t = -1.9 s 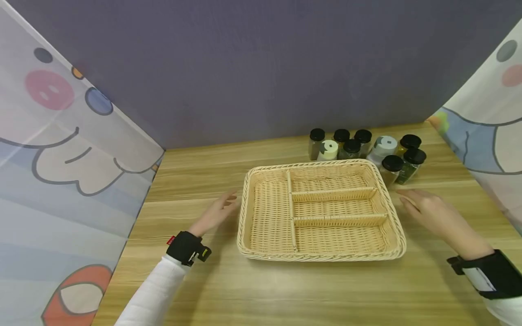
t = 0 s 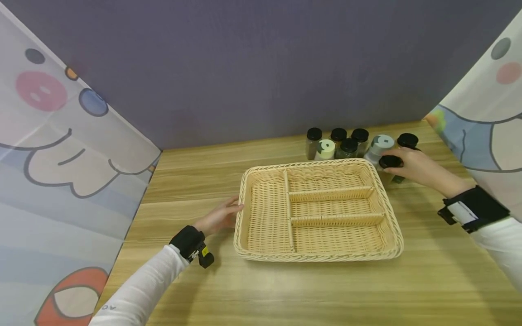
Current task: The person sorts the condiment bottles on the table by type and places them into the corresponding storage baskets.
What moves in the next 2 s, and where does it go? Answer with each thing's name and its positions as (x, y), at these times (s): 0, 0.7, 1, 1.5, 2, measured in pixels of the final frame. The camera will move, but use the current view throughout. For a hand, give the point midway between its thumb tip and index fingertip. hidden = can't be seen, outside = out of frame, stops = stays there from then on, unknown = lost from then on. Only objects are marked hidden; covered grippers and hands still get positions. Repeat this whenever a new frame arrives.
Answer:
black-lidded jar of beige spice: (388, 170) (386, 171) (385, 170) (388, 165) (390, 159)
right hand: (390, 161) (386, 163) (386, 162) (390, 156) (392, 149)

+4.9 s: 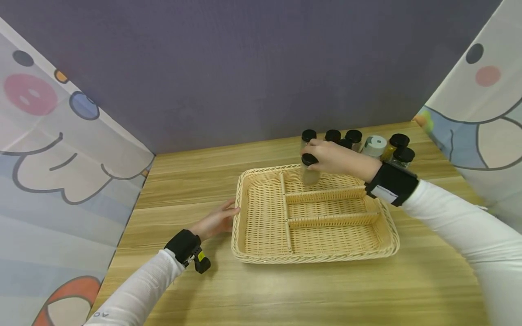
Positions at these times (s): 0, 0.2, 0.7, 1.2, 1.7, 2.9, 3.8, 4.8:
black-lidded jar of beige spice: (310, 169) (308, 171) (302, 178) (296, 180) stops
right hand: (305, 163) (303, 166) (296, 172) (292, 178) (289, 181) (288, 182) (289, 171) (311, 149)

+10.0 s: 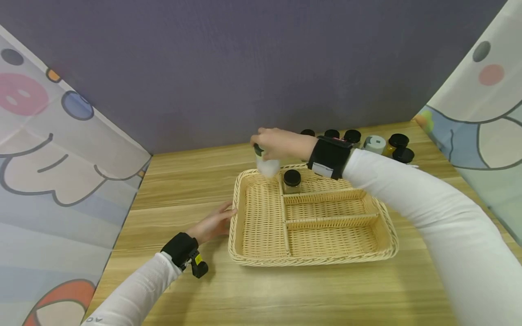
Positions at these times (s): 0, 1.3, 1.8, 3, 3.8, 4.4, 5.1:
white shaker with pale yellow lid: (267, 162) (262, 181) (263, 185) (265, 187) stops
right hand: (255, 154) (251, 176) (251, 179) (256, 184) (259, 184) (259, 183) (264, 169)

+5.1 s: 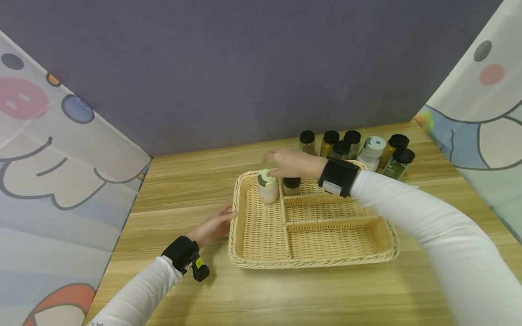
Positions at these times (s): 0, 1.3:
right hand: (264, 170) (296, 138)

